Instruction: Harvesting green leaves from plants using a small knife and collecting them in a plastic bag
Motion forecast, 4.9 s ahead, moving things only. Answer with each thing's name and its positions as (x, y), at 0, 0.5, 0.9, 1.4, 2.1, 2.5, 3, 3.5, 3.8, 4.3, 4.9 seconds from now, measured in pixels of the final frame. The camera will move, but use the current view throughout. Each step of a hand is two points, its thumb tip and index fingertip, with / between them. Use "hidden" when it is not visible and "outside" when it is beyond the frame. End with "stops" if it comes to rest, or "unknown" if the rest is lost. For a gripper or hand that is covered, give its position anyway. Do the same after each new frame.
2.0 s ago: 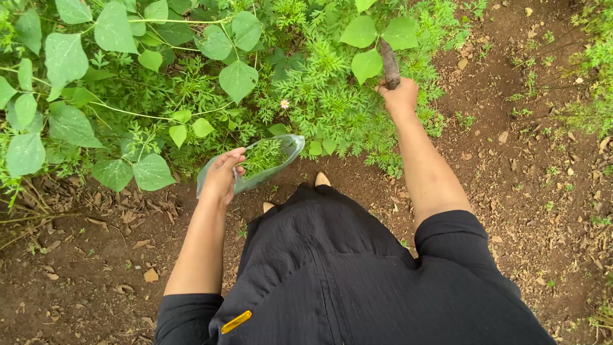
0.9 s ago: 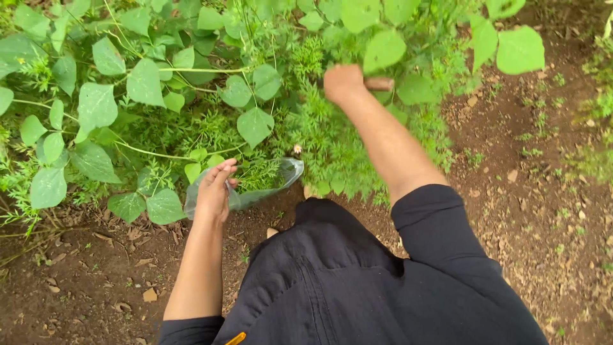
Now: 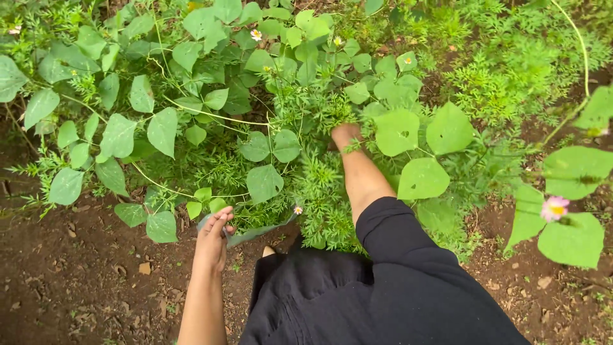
small knife with wooden handle: (351, 158) (339, 154) (340, 160) (338, 169) (336, 179) (340, 178) (333, 150) (311, 251) (297, 266) (314, 285) (368, 343)
clear plastic bag of leaves: (249, 222) (249, 225) (243, 228) (233, 233) (231, 233) (233, 231) (232, 232) (214, 261) (214, 287) (247, 329) (313, 317)
feathery green sprig: hidden hidden hidden hidden hidden hidden (322, 177) (270, 225) (272, 243) (280, 270) hidden
left hand: (225, 216)/(229, 208) (223, 217)/(227, 208) (216, 218)/(223, 209) (210, 222)/(217, 213) (211, 216)/(218, 209) (211, 214)/(219, 207) (214, 218)/(219, 207) (214, 238)/(217, 214) (239, 293)/(249, 264) (246, 329)/(261, 308) (321, 326)/(329, 316)
right hand: (336, 144)/(346, 138) (338, 141)/(336, 150) (338, 150)/(336, 158) (340, 159)/(336, 166) (338, 167)/(333, 175) (340, 164)/(336, 172) (335, 140)/(335, 155) (264, 251)/(282, 251) (266, 262)/(268, 260) (279, 284)/(283, 269) (353, 342)/(352, 333)

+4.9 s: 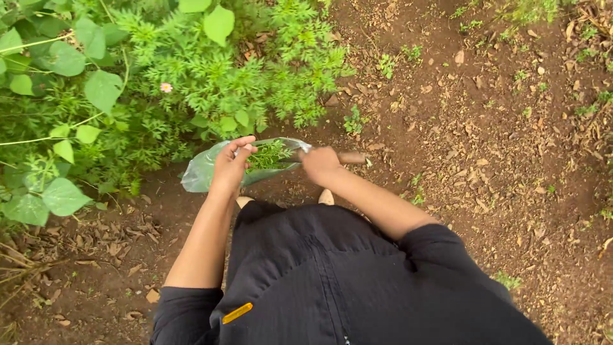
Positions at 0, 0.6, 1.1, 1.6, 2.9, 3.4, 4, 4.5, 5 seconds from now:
small knife with wooden handle: (321, 156) (349, 129) (295, 108) (287, 127) (300, 109) (283, 82) (283, 116) (272, 110) (274, 101)
clear plastic bag of leaves: (253, 161) (298, 160) (282, 135) (275, 140) (279, 131) (269, 129) (272, 140) (270, 138) (275, 141)
left hand: (249, 148)/(251, 138) (292, 138)/(291, 133) (274, 125)/(274, 121) (281, 113)/(276, 117) (270, 117)/(276, 118) (265, 109)/(268, 109) (272, 109)/(265, 119) (271, 124)/(247, 135) (270, 120)/(260, 137)
right hand: (309, 164)/(307, 162) (349, 139)/(345, 131) (293, 119)/(288, 100) (282, 134)/(280, 124) (297, 117)/(297, 110) (273, 91)/(276, 75) (275, 119)/(271, 106) (268, 115)/(266, 106) (275, 95)/(275, 89)

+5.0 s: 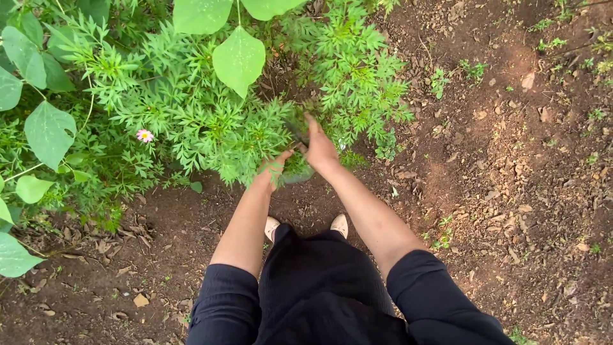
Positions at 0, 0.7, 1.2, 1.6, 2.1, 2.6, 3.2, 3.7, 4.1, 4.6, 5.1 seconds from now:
small knife with wooden handle: (302, 137) (344, 157) (329, 141) (316, 142) (348, 145) (406, 90) (353, 121) (341, 163) (353, 134) (322, 138) (340, 133)
clear plastic bag of leaves: (295, 171) (298, 170) (324, 156) (278, 167) (325, 167) (338, 151) (334, 141) (306, 163) (305, 161) (306, 156) (309, 161)
bunch of cut green leaves: (294, 163) (318, 166) (318, 163) (311, 165) (328, 162) (348, 146) (328, 127) (310, 149) (312, 158) (308, 160) (320, 161)
left hand: (293, 149)/(277, 159) (318, 151)/(298, 159) (317, 156)/(308, 155) (316, 152)/(301, 157) (321, 151)/(304, 159) (347, 133)/(322, 143) (322, 118)/(321, 133) (306, 152)/(297, 153) (309, 147)/(299, 153) (307, 152)/(300, 154) (321, 146)/(307, 152)
right hand: (304, 132)/(305, 119) (333, 162)/(333, 161) (326, 147)/(327, 136) (319, 154)/(321, 146) (340, 149)/(345, 137) (387, 99)/(401, 84) (343, 130)/(342, 114) (339, 164)/(326, 152) (343, 138)/(344, 127) (323, 149)/(325, 147) (335, 143)/(339, 120)

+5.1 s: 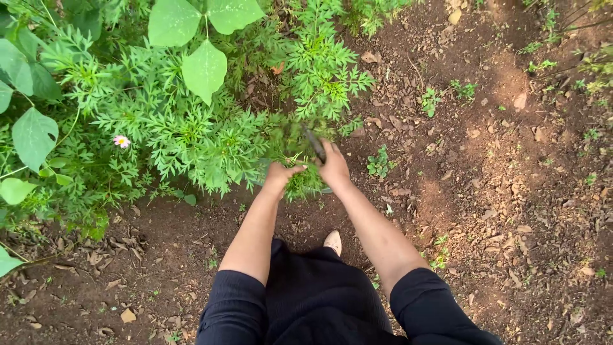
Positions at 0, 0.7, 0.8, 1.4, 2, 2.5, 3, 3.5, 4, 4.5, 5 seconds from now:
small knife with wooden handle: (319, 151) (359, 190) (380, 201) (446, 202) (429, 177) (417, 159) (341, 56) (323, 75) (338, 71) (311, 99) (321, 82)
clear plastic bag of leaves: (292, 179) (296, 211) (317, 227) (361, 254) (371, 226) (355, 198) (311, 149) (319, 148) (319, 149) (318, 151) (317, 157)
bunch of cut green leaves: (303, 179) (326, 216) (341, 226) (394, 202) (418, 176) hidden hidden hidden hidden hidden hidden
left hand: (304, 165)/(291, 170) (333, 191)/(320, 184) (353, 209)/(332, 191) (408, 195)/(400, 175) (482, 252)/(499, 230) (381, 160)/(391, 144) (296, 106)/(299, 98) (291, 103)/(295, 104) (309, 112)/(299, 116) (308, 117)/(305, 118) (306, 118)/(302, 128)
right hand: (313, 161)/(318, 140) (337, 203)/(333, 188) (353, 214)/(347, 194) (424, 192)/(424, 188) (389, 193)/(392, 195) (397, 168)/(405, 180) (330, 69)/(340, 54) (311, 90)/(314, 81) (340, 78)/(328, 69) (320, 101)/(305, 93) (320, 93)/(314, 86)

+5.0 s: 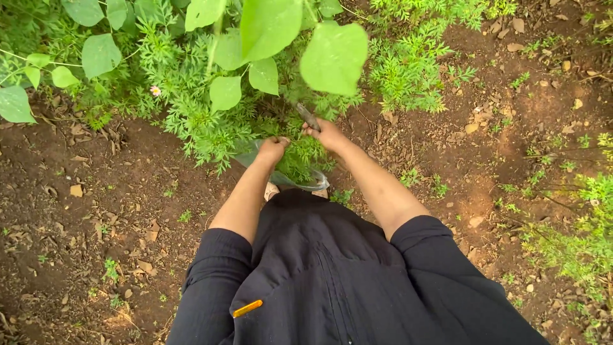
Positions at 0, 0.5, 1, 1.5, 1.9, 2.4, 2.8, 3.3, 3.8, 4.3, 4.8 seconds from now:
small knife with wooden handle: (313, 125) (305, 137) (310, 133) (315, 128) (319, 124) (322, 118) (304, 123) (298, 126) (310, 112) (313, 134) (329, 151)
clear plastic bag of leaves: (284, 170) (287, 164) (288, 167) (295, 161) (296, 163) (292, 159) (291, 163) (288, 165) (288, 164) (284, 174) (286, 182)
bunch of cut green leaves: (300, 158) (305, 163) (304, 163) (308, 148) (310, 148) (305, 149) (301, 153) (298, 155) (302, 155) (306, 169) (304, 180)
left hand: (292, 139)/(287, 142) (300, 149)/(298, 149) (300, 144)/(300, 145) (301, 114)/(305, 122) (311, 111)/(308, 114) (302, 127)/(293, 130) (295, 129)/(284, 132) (291, 130)/(287, 130) (298, 129)/(293, 135) (305, 148)/(300, 157) (298, 152)/(305, 158)
right hand: (306, 132)/(308, 124) (307, 143)/(303, 130) (306, 126)/(308, 133) (331, 93)/(347, 83) (311, 132)/(314, 127) (316, 122)/(316, 110) (301, 127)/(301, 117) (297, 137)/(297, 135) (302, 125)/(311, 110) (296, 139)/(300, 139) (316, 169)/(324, 158)

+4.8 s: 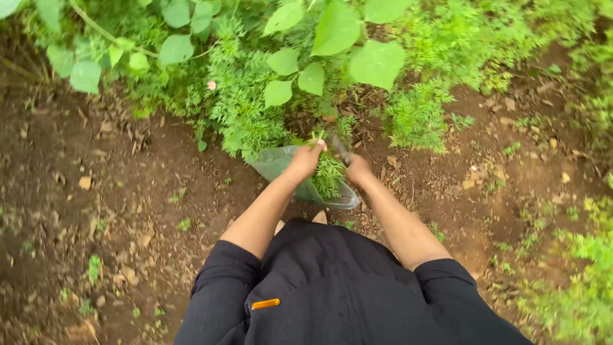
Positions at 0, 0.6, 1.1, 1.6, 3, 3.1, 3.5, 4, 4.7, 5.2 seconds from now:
small knife with wooden handle: (347, 161) (360, 189) (367, 203) (424, 213) (418, 167) (415, 167) (418, 148) (401, 133) (401, 138) hidden
clear plastic bag of leaves: (306, 179) (301, 186) (328, 199) (374, 204) (383, 149) (382, 144) (373, 136) (360, 128) (352, 141) (346, 127)
bunch of cut green leaves: (327, 173) (316, 179) (333, 212) (370, 221) hidden hidden hidden hidden hidden hidden
left hand: (327, 145)/(329, 156) (304, 147)/(308, 159) (343, 201)/(340, 201) (384, 210)/(377, 207) (380, 121)/(388, 118) (378, 118)/(385, 116) (377, 126)/(384, 123) (367, 113)/(366, 108) (369, 140)/(369, 138) (367, 134)/(364, 137)
right hand: (333, 175)/(341, 168) (341, 195)/(352, 195) (352, 200)/(350, 201) (408, 206)/(403, 210) (411, 161)/(410, 159) (407, 162)/(406, 160) (406, 149)/(408, 150) (391, 129)/(398, 129) (392, 135)/(396, 133) (381, 136)/(374, 138)

